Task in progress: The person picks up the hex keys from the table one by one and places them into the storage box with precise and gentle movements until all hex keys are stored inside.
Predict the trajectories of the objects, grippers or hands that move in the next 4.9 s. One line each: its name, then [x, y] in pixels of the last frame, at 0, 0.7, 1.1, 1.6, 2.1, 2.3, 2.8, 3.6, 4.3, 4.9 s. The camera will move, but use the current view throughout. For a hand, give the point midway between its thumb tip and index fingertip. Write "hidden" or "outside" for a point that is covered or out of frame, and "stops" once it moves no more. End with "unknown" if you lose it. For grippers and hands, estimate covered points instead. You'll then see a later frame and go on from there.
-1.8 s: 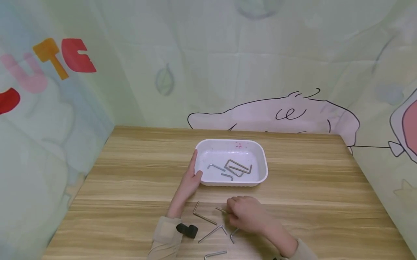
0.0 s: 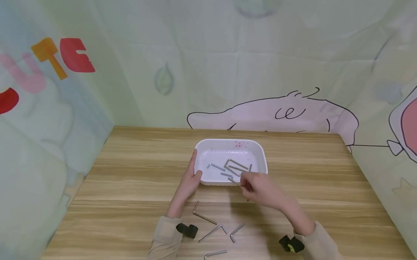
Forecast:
brass-colored hex key: [238, 185] [243, 170] [244, 166] [245, 162] [244, 159] [244, 159] [242, 157] stops
right hand: [235, 188] [239, 175] [240, 170] [240, 164] [240, 161] [239, 161] [237, 160] [235, 158] stops

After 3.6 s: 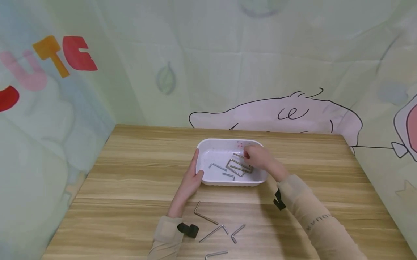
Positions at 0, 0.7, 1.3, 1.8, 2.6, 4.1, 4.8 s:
right hand: [237, 158] [237, 155] [237, 155] [238, 158] [235, 165] [226, 185] [218, 195]

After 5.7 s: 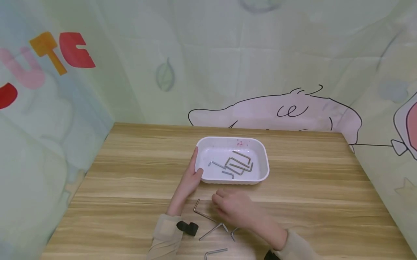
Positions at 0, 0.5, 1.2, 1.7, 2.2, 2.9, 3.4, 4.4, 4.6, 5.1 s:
brass-colored hex key: [204, 215] [204, 215] [204, 215] [202, 215] [203, 215] [201, 217] [203, 216] [210, 213] [212, 210] [213, 206]
right hand: [208, 206] [205, 209] [201, 214] [200, 213] [200, 213] [202, 214] [203, 215] [209, 213] [211, 212] [213, 207]

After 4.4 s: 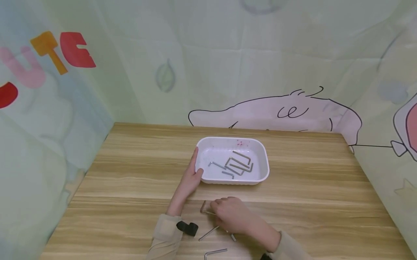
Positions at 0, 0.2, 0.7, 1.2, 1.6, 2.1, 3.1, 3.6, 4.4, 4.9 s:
brass-colored hex key: [210, 213] [212, 211] [213, 206] [215, 201] [216, 196] [216, 187] [216, 171] [215, 167] [214, 167] [211, 169]
right hand: [209, 213] [211, 212] [214, 207] [216, 203] [216, 198] [216, 189] [213, 173] [211, 169] [210, 169] [208, 170]

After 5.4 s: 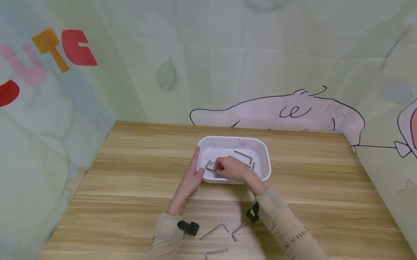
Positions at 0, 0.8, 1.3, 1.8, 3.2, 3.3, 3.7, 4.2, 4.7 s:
right hand: [209, 170] [215, 172] [215, 172] [213, 177] [211, 205] [211, 207] [209, 218] [209, 225] [210, 228]

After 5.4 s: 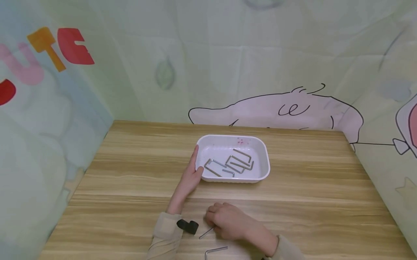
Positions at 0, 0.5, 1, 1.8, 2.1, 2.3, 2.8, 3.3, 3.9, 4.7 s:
silver hex key: [212, 228] [212, 229] [211, 230] [212, 230] [212, 229] [212, 228] [213, 225] [215, 223] [219, 216] [225, 200]
right hand: [208, 225] [208, 225] [208, 226] [209, 227] [208, 226] [209, 225] [211, 222] [212, 220] [216, 214] [221, 199]

